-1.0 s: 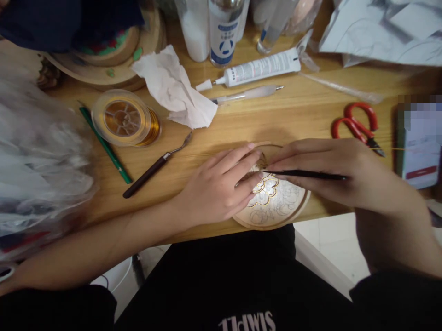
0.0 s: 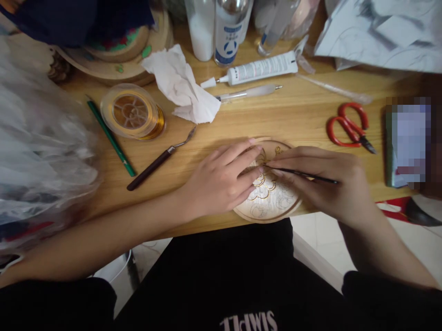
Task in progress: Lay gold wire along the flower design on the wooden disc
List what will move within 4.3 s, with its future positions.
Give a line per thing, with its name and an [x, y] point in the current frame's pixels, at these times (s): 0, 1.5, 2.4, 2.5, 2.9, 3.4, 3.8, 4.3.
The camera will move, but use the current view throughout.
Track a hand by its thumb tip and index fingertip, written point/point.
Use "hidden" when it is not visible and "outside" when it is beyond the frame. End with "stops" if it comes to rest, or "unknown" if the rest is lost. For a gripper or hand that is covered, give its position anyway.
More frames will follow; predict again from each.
black tweezers: [301, 174] [301, 183] [303, 180] [303, 180] [303, 180] [305, 182] [302, 181] [296, 184]

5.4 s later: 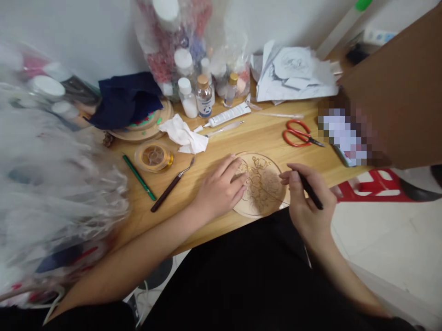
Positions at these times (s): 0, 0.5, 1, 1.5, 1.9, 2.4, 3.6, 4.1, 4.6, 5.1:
black tweezers: [309, 189] [279, 195] [282, 193] [282, 193] [281, 192] [281, 192] [282, 195] [284, 188] [270, 178] [268, 180]
left hand: [244, 185]/[247, 176] [254, 193]/[248, 179] [259, 195]/[250, 181] [256, 196]/[249, 180] [256, 195]/[249, 179] [248, 191]/[250, 180] [254, 197]/[253, 179] stops
right hand: [289, 177]/[287, 168] [268, 187]/[262, 184] [272, 185]/[263, 182] [272, 185]/[263, 181] [272, 185]/[263, 181] [272, 184]/[263, 181] [272, 186]/[265, 183] [263, 186]/[261, 177] [252, 177]/[249, 174] [251, 178]/[248, 175]

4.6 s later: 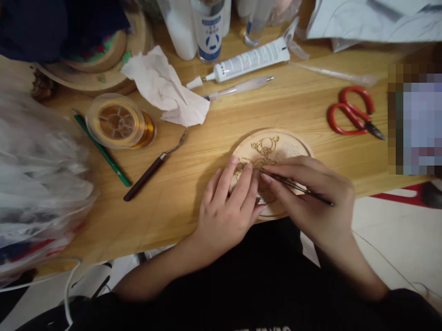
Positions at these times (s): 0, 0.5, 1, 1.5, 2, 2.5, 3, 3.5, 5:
black tweezers: [296, 186] [291, 187] [288, 193] [289, 191] [293, 192] [292, 191] [292, 191] [292, 193] [340, 235]
left hand: [265, 202]/[257, 175] [262, 201]/[255, 176] [258, 199]/[256, 176] [260, 199]/[256, 175] [259, 199]/[257, 174] [259, 199]/[257, 174] [257, 196]/[251, 170] [263, 199]/[255, 169] [269, 223]/[255, 170]
right hand: [266, 177]/[263, 172] [264, 176]/[261, 172] [262, 177]/[259, 175] [264, 181]/[261, 175] [266, 180]/[264, 174] [265, 179]/[262, 176] [266, 179]/[263, 177] [266, 180]/[263, 176] [298, 209]/[301, 204]

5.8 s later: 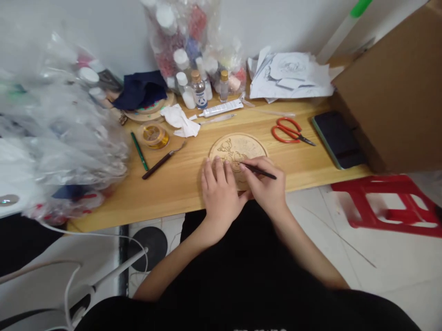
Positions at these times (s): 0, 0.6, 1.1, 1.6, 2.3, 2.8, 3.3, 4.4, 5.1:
black tweezers: [258, 171] [244, 166] stops
thin gold wire strand: hidden [273, 182] [269, 181] [268, 179] [268, 179] [268, 190] [267, 189] [256, 174] [257, 176]
left hand: [246, 186]/[227, 161] [242, 185]/[227, 162] [243, 184]/[228, 161] [241, 184]/[228, 161] [241, 183]/[229, 161] [240, 183]/[228, 161] [234, 184]/[217, 156] [222, 181]/[227, 163] [222, 183]/[228, 163]
right hand: [243, 166]/[241, 164] [232, 162]/[228, 162] [232, 162]/[228, 161] [232, 162]/[228, 161] [231, 163]/[228, 162] [231, 162]/[228, 162] [230, 162]/[228, 161] [231, 166]/[226, 157] [231, 167]/[227, 158]

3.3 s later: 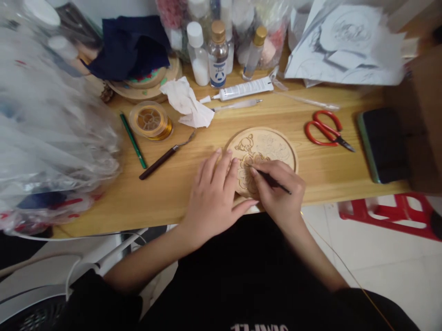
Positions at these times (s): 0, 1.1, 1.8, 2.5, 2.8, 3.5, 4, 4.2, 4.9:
black tweezers: [271, 180] [271, 178] [273, 182] [272, 178] [273, 178] [280, 179] [272, 179] [271, 180] [266, 183]
thin gold wire strand: [305, 218] [295, 198] [297, 202] [297, 196] [298, 194] [301, 197] [298, 197] [297, 200] [306, 214]
left hand: [254, 197]/[237, 160] [239, 190]/[247, 166] [238, 192]/[246, 167] [241, 190]/[247, 158] [240, 186]/[245, 157] [240, 188]/[244, 165] stops

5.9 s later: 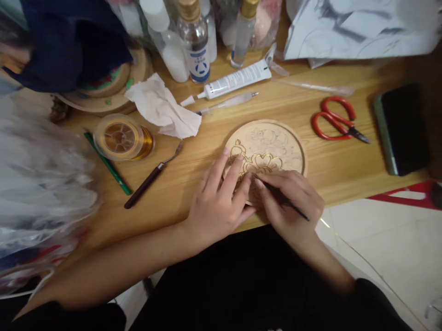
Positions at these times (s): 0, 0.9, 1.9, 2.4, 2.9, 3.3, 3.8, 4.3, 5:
thin gold wire strand: [327, 224] [321, 219] [318, 216] [318, 215] [318, 217] [315, 220] [315, 220] [319, 224] [321, 221]

